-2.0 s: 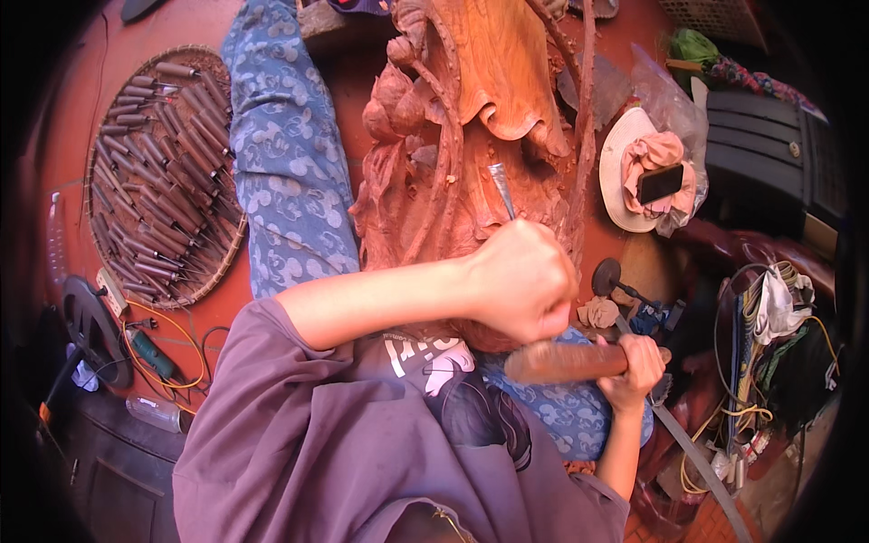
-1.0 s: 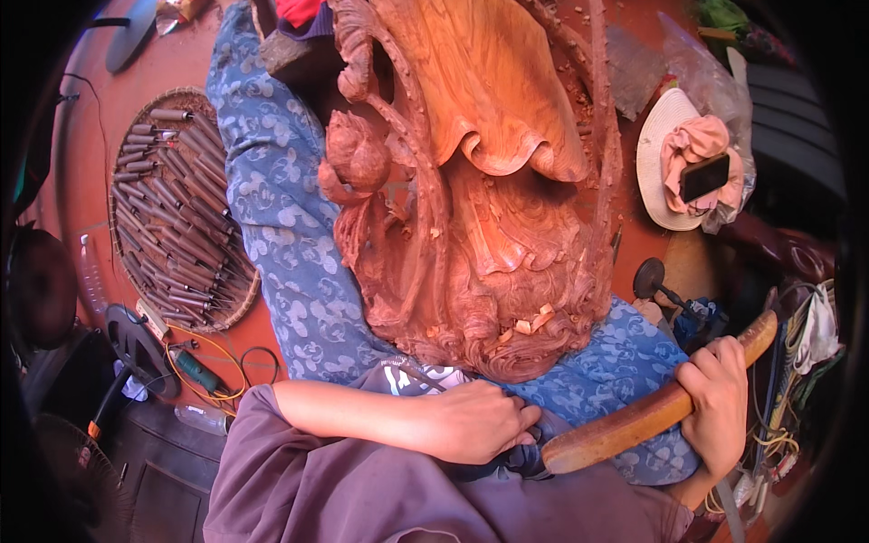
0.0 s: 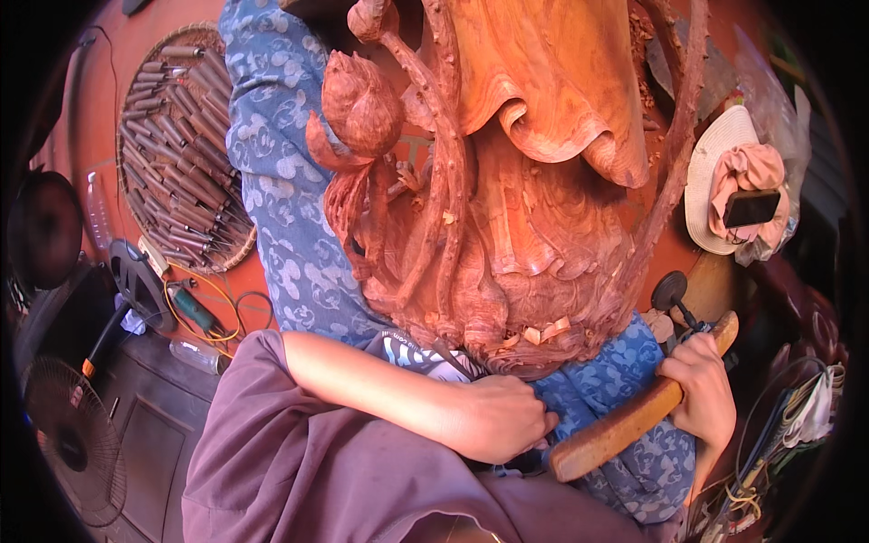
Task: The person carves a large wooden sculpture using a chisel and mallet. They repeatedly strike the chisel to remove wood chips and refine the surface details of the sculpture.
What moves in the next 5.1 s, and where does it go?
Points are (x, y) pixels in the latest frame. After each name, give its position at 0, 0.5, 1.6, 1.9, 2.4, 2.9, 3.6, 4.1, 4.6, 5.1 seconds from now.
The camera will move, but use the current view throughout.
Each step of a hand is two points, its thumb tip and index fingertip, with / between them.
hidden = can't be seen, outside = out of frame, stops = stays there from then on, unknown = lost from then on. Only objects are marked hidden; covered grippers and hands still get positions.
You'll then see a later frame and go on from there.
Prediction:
metal chisel with wooden handle: (456, 371) (448, 366) (542, 337) (532, 325) (531, 318) (531, 315) (525, 310) (530, 329) (526, 298) (527, 311)
long wooden mallet: (645, 410) (644, 392) (672, 499) (674, 496) (667, 495) (674, 510) (674, 502) (693, 508) stops
left hand: (537, 447)/(530, 423) (531, 452)/(521, 425) (578, 533)/(555, 488) (593, 521)/(560, 474) (595, 502)/(565, 462) (597, 487)/(553, 455) (596, 475)/(559, 448) (586, 511)/(557, 472) (608, 466)/(572, 434) (612, 483)/(572, 453)
right hand: (669, 395)/(668, 378) (670, 383)/(664, 365) (673, 435)/(710, 440) (647, 427)/(684, 434) (641, 425)/(675, 437) (708, 422)/(721, 446) (711, 410)/(721, 436) (708, 415)/(723, 438) (698, 424)/(717, 445) (697, 420)/(719, 439)

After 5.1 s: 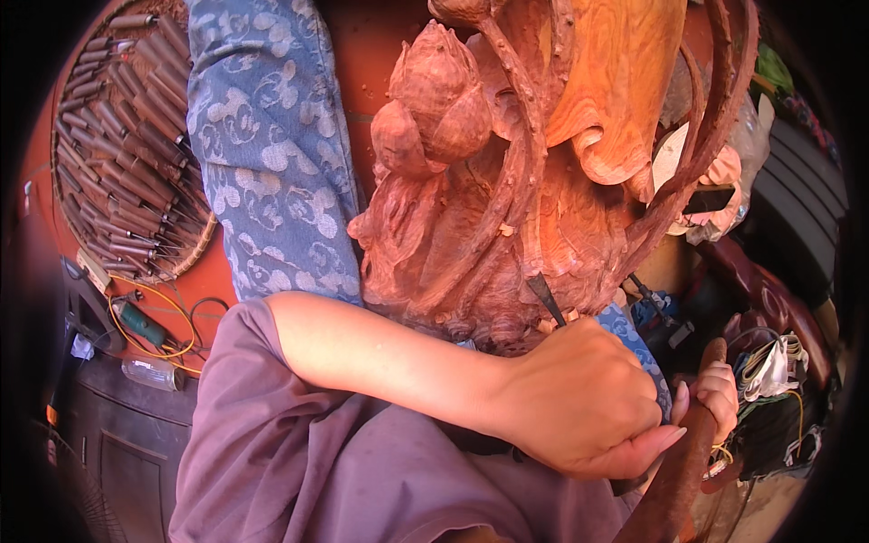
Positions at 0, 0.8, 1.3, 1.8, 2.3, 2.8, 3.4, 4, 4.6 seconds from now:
metal chisel with wooden handle: (553, 308) (548, 305) (541, 304) (544, 323) (550, 355) (543, 319) (543, 309) (537, 305) (544, 314)
long wooden mallet: (687, 455) (670, 444) (677, 447) (679, 444) (681, 443) (689, 432) (682, 443) (665, 431) (688, 439)
left hand: (646, 442)/(610, 425) (627, 429)/(595, 416) (610, 429)/(593, 415) (603, 472)/(576, 448) (605, 509)/(587, 476) (619, 472)/(594, 440) (621, 447)/(599, 432) (613, 442)/(591, 427) (625, 452)/(594, 435)
right hand: (681, 383)/(702, 397) (687, 363)/(698, 382) (676, 368)/(690, 388) (673, 368)/(691, 388) (675, 371)/(697, 384) (673, 369)/(700, 381) (677, 371)/(695, 390) (681, 361)/(698, 380) (675, 370)/(699, 388)

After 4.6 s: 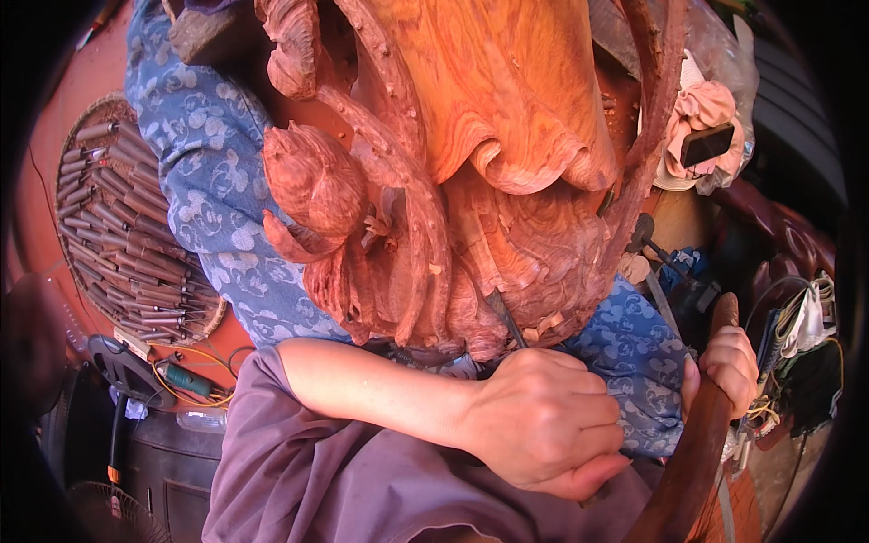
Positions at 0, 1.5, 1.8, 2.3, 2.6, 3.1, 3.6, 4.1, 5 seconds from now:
metal chisel with wooden handle: (513, 329) (513, 325) (507, 314) (512, 337) (507, 329) (504, 322) (498, 320) (494, 343) (506, 327)
left hand: (611, 463)/(578, 445) (605, 445)/(585, 437) (599, 432)/(583, 424) (598, 477)/(560, 455) (600, 466)/(561, 447) (579, 455)/(550, 444) (570, 445)/(551, 433) (567, 489)/(536, 459) (576, 471)/(544, 453)
right hand: (685, 356)/(713, 374) (697, 357)/(712, 379) (689, 351)/(708, 372) (690, 345)/(715, 366) (687, 349)/(713, 364) (690, 355)/(710, 378) (692, 350)/(710, 377) (701, 342)/(716, 368) (688, 358)/(717, 380)

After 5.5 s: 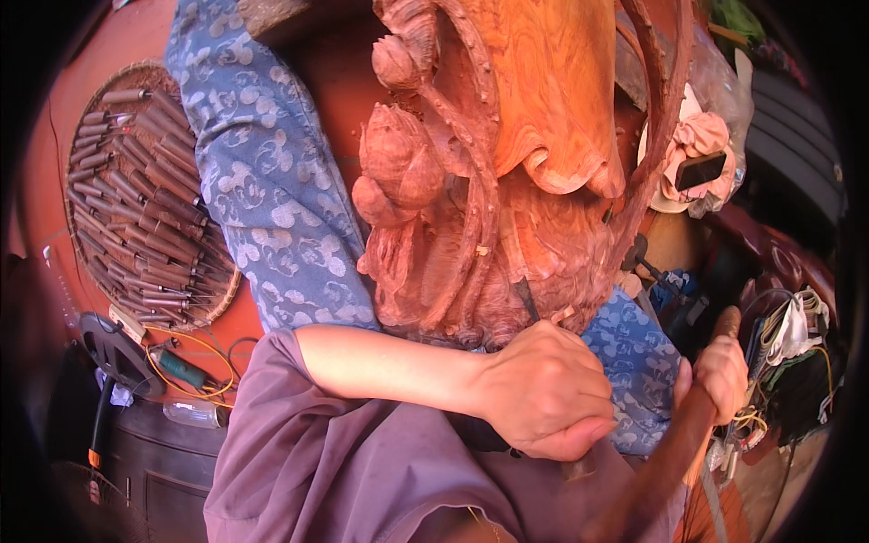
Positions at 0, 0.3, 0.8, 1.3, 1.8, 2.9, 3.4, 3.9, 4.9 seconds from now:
metal chisel with wooden handle: (531, 307) (530, 305) (526, 304) (521, 290) (543, 324) (527, 309) (527, 305) (521, 303) (519, 289)
long wooden mallet: (683, 434) (691, 438) (669, 424) (650, 399) (695, 431) (695, 417) (685, 432) (672, 437) (652, 410)
left hand: (591, 424)/(572, 418) (591, 415)/(574, 411) (584, 406)/(565, 402) (580, 393)/(561, 388) (600, 469)/(572, 443) (600, 435)/(568, 428) (587, 421)/(562, 415) (574, 416)/(561, 408) (588, 413)/(563, 402)
right hand: (686, 353)/(704, 375) (689, 359)/(703, 384) (686, 352)/(697, 375) (682, 339)/(691, 361) (691, 347)/(709, 365) (679, 345)/(703, 360) (681, 353)/(698, 378) (679, 355)/(695, 382) (682, 342)/(695, 363)

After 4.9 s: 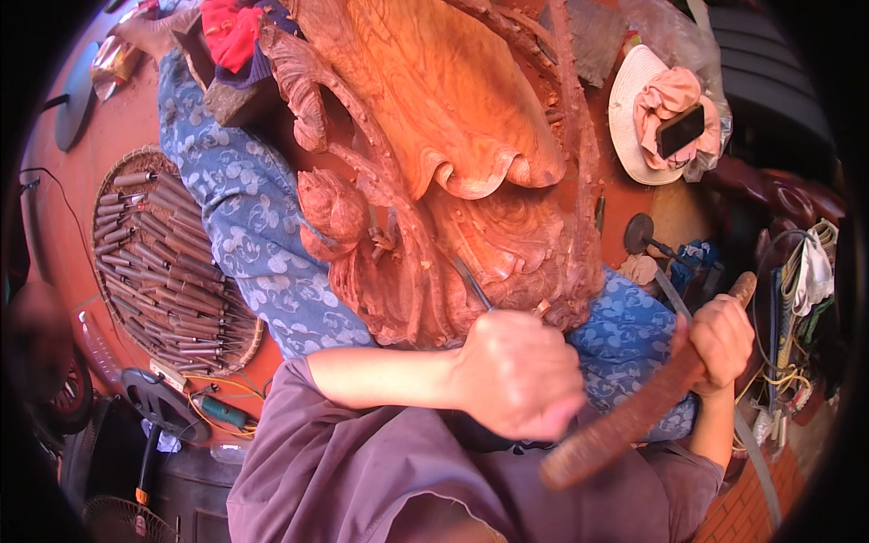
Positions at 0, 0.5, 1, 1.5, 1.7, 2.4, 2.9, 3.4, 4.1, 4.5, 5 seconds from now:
metal chisel with wooden handle: (479, 293) (492, 313) (488, 305) (486, 304) (487, 305) (480, 293) (486, 304) (485, 302) (483, 293) (476, 292) (491, 310)
long wooden mallet: (657, 394) (676, 400) (671, 401) (657, 392) (686, 405) (674, 418) (678, 408) (672, 395) (692, 406) (666, 383) (680, 404)
left hand: (568, 404)/(544, 396) (566, 432)/(542, 424) (555, 418)/(543, 409) (548, 408)/(532, 405) (545, 408)/(541, 400) (552, 392)/(533, 388) (551, 409)/(535, 407) (547, 404)/(532, 402) (549, 389)/(534, 388) (554, 383)/(538, 378) (561, 420)/(537, 412)

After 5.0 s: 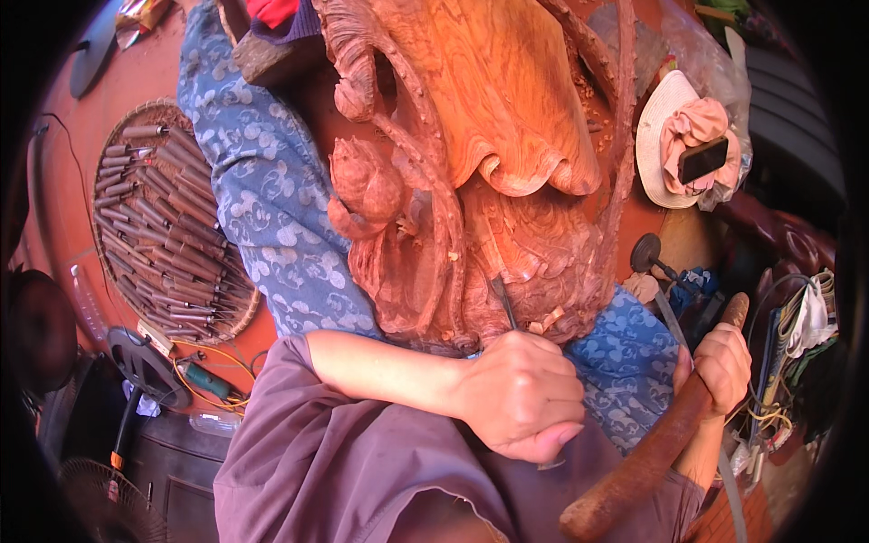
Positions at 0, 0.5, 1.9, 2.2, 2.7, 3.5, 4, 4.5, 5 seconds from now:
metal chisel with wooden handle: (509, 311) (503, 300) (521, 334) (509, 313) (506, 301) (509, 304) (514, 309) (512, 305) (510, 303)
left hand: (567, 429)/(542, 418) (561, 415)/(544, 406) (563, 472)/(540, 449) (570, 433)/(543, 420) (564, 417)/(539, 409) (570, 418)/(550, 408) (570, 429)/(552, 420) (569, 418)/(552, 414) (572, 406)/(545, 398)
right hand: (684, 343)/(701, 363) (683, 345)/(700, 372) (688, 337)/(717, 351) (684, 340)/(714, 354) (686, 342)/(707, 365) (685, 344)/(698, 365) (683, 353)/(707, 377) (700, 358)/(710, 382) (691, 371)/(702, 395)

